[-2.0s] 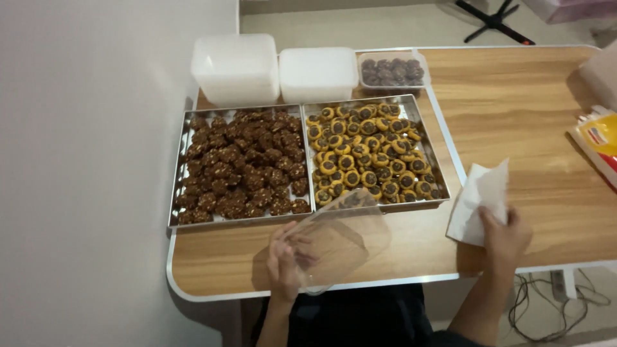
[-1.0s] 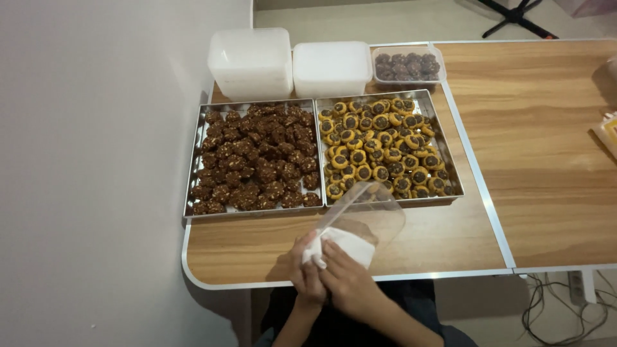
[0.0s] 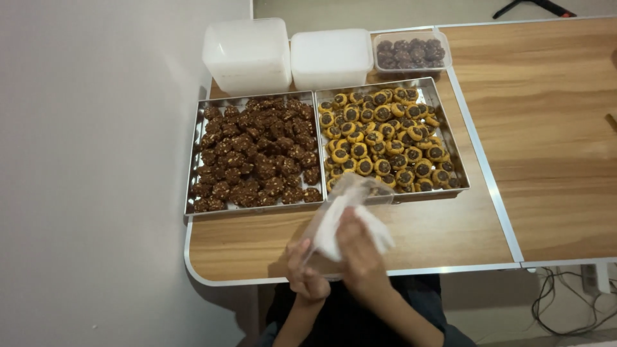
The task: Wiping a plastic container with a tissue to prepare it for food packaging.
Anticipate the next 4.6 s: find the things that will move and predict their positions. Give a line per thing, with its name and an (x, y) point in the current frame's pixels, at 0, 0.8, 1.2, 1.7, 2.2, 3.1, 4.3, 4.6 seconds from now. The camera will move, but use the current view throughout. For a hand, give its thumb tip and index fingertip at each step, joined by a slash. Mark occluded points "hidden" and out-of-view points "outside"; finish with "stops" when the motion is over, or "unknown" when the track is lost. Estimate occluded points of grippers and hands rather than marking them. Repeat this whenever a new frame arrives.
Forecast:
clear plastic container: (347, 227) (352, 227) (348, 231) (353, 226) (369, 226) (352, 229) (341, 227) (339, 225)
white tissue: (347, 224) (345, 239) (371, 216) (359, 243) (390, 237) (446, 207) (355, 227) (322, 260)
left hand: (306, 272)/(306, 248) (303, 270)/(308, 243) (311, 279)/(311, 252) (357, 286)/(357, 269) (372, 276)/(378, 273) (329, 262)/(311, 254) (326, 266)/(300, 267) (302, 255)/(300, 248)
right hand: (354, 254)/(340, 232) (333, 265)/(328, 255) (361, 243)/(354, 226) (362, 273)/(350, 261) (395, 245)/(388, 236) (419, 237)/(413, 237) (376, 244)/(357, 226) (341, 276)/(323, 251)

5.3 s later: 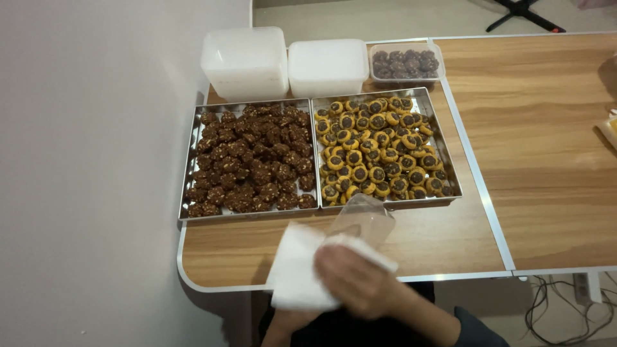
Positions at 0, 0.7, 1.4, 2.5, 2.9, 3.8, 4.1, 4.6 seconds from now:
clear plastic container: (349, 239) (344, 253) (337, 238) (319, 229) (298, 223) (362, 237) (351, 246) (335, 241)
white tissue: (313, 267) (351, 232) (340, 249) (308, 267) (312, 285) (376, 237) (364, 243) (387, 231)
left hand: (330, 295)/(315, 271) (329, 294)/(309, 258) (318, 294)/(299, 271) (310, 284)/(295, 256) (281, 273)/(271, 259) (351, 299)/(306, 266) (296, 250)/(284, 221) (288, 258)/(287, 232)
right hand: (338, 288)/(322, 265) (372, 259)/(353, 239) (358, 269)/(341, 246) (333, 276)/(310, 255) (347, 314)/(320, 276) (397, 253)/(386, 226) (393, 248)/(378, 228) (396, 256)/(383, 240)

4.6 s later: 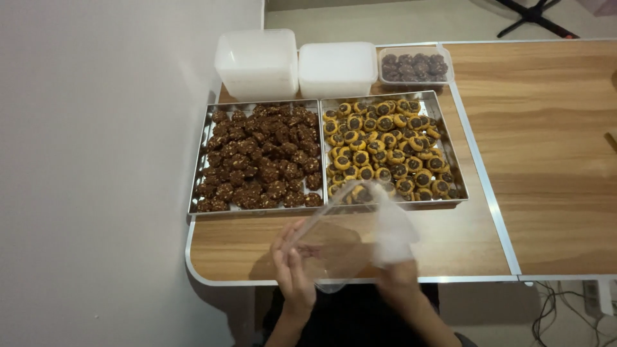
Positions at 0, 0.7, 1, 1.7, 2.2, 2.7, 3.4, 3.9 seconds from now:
clear plastic container: (339, 235) (345, 226) (342, 230) (333, 230) (321, 233) (321, 238) (310, 232) (324, 243)
white tissue: (391, 229) (345, 266) (360, 256) (399, 227) (322, 273) (332, 271) (330, 244) (354, 223)
left hand: (293, 250)/(292, 225) (330, 288)/(331, 255) (336, 291)/(336, 260) (296, 271)/(305, 243) (282, 287)/(291, 264) (293, 297)/(300, 270) (270, 292)/(262, 266) (291, 307)/(301, 282)
right hand: (400, 254)/(386, 238) (358, 265)/(335, 254) (369, 247)/(351, 238) (409, 246)/(402, 238) (326, 295)/(306, 280) (325, 290)/(309, 272) (364, 271)/(352, 259) (344, 242)/(340, 228)

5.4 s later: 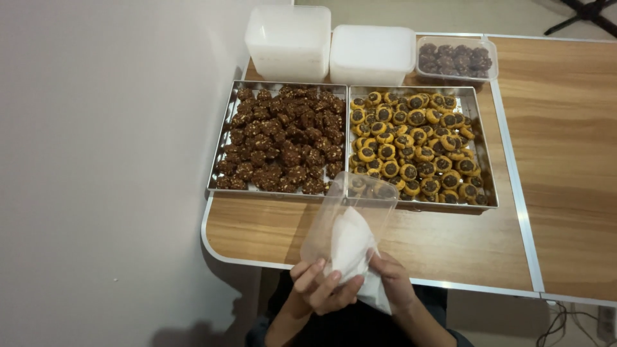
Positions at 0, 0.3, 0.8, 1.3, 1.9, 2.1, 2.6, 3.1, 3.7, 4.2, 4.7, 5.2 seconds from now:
clear plastic container: (350, 227) (353, 230) (356, 230) (368, 239) (369, 260) (374, 256) (373, 249) (375, 245) (372, 248) (374, 248) (381, 254) (380, 250)
white tissue: (355, 253) (373, 256) (368, 263) (394, 248) (393, 246) (402, 249) (401, 255) (389, 257) (376, 240) (375, 238) (390, 236) (375, 240)
left hand: (357, 300)/(361, 277) (360, 286)/(361, 280) (356, 290)/(362, 282) (349, 306)/(366, 292) (347, 330)/(369, 323) (357, 322)/(373, 316) (354, 314)/(367, 303) (350, 307)/(369, 301) (374, 311)/(384, 305) (372, 310)/(385, 306) (381, 320)/(389, 314) (379, 319)/(387, 311)
right hand: (369, 251)/(350, 257) (390, 242)/(362, 240) (384, 256)/(358, 258) (403, 236)/(375, 232) (401, 238)/(374, 235) (405, 244)/(377, 242) (408, 257)/(380, 254) (410, 259)/(383, 254) (402, 229)/(369, 220) (400, 229)/(364, 220) stops

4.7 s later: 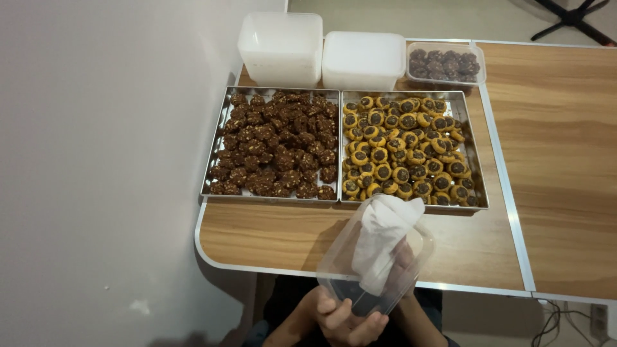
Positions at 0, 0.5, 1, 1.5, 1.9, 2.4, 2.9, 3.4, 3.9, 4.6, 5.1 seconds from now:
clear plastic container: (374, 256) (373, 253) (361, 232) (331, 227) (337, 226) (341, 230) (334, 236) (332, 229) (324, 230) stops
white tissue: (383, 239) (368, 243) (377, 240) (341, 256) (333, 264) (325, 265) (319, 270) (344, 241) (345, 221) (315, 270) (320, 264)
left hand: (374, 323)/(382, 317) (373, 322)/(381, 314) (352, 311)/(354, 290) (283, 268)/(292, 263) (289, 263)/(299, 249) (291, 283)/(301, 261) (285, 289)/(292, 269) (288, 277)/(299, 258) (281, 270)/(292, 250) (279, 270)/(287, 251) (287, 266)/(297, 248)
right hand: (397, 230)/(358, 221) (396, 233)/(355, 223) (369, 270)/(361, 264) (342, 273)/(333, 265) (326, 284)/(315, 260) (329, 290)/(318, 262) (332, 297)/(315, 275) (346, 259)/(330, 239) (351, 236)/(336, 217) (325, 285)/(308, 265) (322, 289)/(304, 265)

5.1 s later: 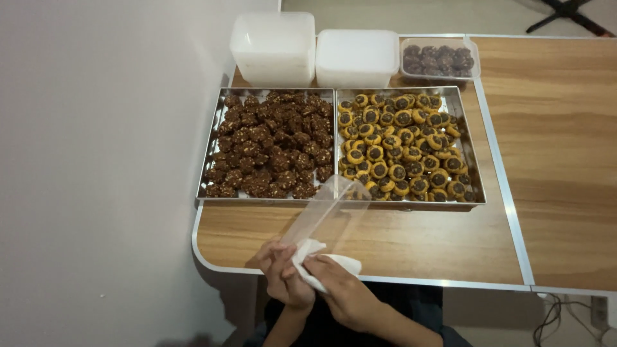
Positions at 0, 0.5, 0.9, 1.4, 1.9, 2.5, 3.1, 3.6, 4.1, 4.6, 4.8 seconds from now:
clear plastic container: (326, 226) (328, 233) (347, 234) (349, 239) (359, 246) (356, 244) (357, 249) (356, 240) (353, 238) (336, 238) (329, 231)
white tissue: (320, 264) (321, 259) (369, 234) (356, 226) (362, 228) (368, 237) (366, 231) (373, 230) (365, 225) (335, 243) (319, 271)
left hand: (286, 267)/(297, 248) (315, 298)/(323, 275) (349, 302)/(356, 281) (364, 315)/(368, 292) (376, 329)/(381, 301) (375, 327)/(376, 301) (370, 331)/(374, 305) (344, 322)/(355, 293) (334, 313)/(345, 287) (312, 308)/(322, 280) (303, 301)/(310, 274)
right hand: (323, 289)/(304, 265) (337, 277)/(325, 286) (395, 222)/(366, 208) (372, 233)/(360, 226) (385, 227)/(358, 214) (382, 242)/(368, 233) (381, 239)/(373, 223) (352, 259)/(350, 258) (325, 308)/(316, 301) (327, 289)/(312, 278) (327, 297)/(307, 284)

